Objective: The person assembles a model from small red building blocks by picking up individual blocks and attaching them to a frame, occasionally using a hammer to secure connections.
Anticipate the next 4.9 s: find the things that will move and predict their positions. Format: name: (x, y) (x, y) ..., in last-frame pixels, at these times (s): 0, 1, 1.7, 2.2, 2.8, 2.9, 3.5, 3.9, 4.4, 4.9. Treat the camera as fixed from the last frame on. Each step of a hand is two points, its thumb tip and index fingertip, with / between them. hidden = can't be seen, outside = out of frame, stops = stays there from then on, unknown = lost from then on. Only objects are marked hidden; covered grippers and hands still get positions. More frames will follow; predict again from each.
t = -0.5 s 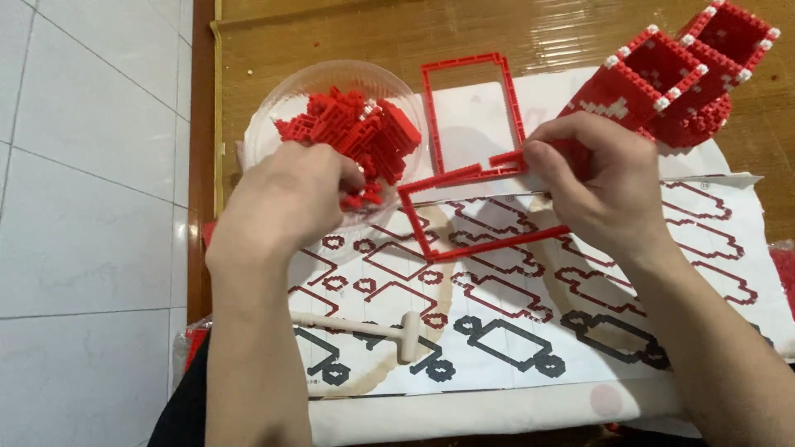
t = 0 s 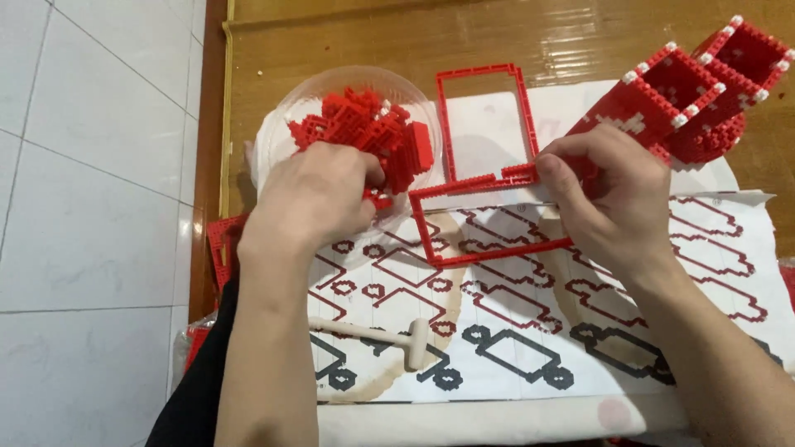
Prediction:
red rectangular block frame with a gap: (499, 215) (494, 233) (527, 263) (552, 248) (563, 255) (559, 253) (556, 255) (552, 248) (548, 244) (537, 235)
small red building block: (376, 199) (387, 198) (528, 230) (537, 215) (544, 236) (539, 232) (532, 240) (530, 225) (523, 223) hidden
left hand: (366, 203)/(378, 188) (369, 201)/(381, 190) (532, 232)/(527, 225) (538, 225)/(531, 206) (551, 244)/(534, 224) (547, 242)/(532, 221) (537, 241)/(526, 229) (534, 228)/(522, 215) (532, 226)/(510, 222) (548, 270)/(504, 159)
right hand: (545, 156)/(544, 160) (530, 172)/(531, 173) (568, 222)/(590, 211) (574, 235)/(613, 219) (575, 258)/(623, 250) (566, 261)/(621, 252) (569, 266)/(623, 258) (558, 253)/(621, 250) (555, 247)/(617, 247) (570, 219)/(619, 225)

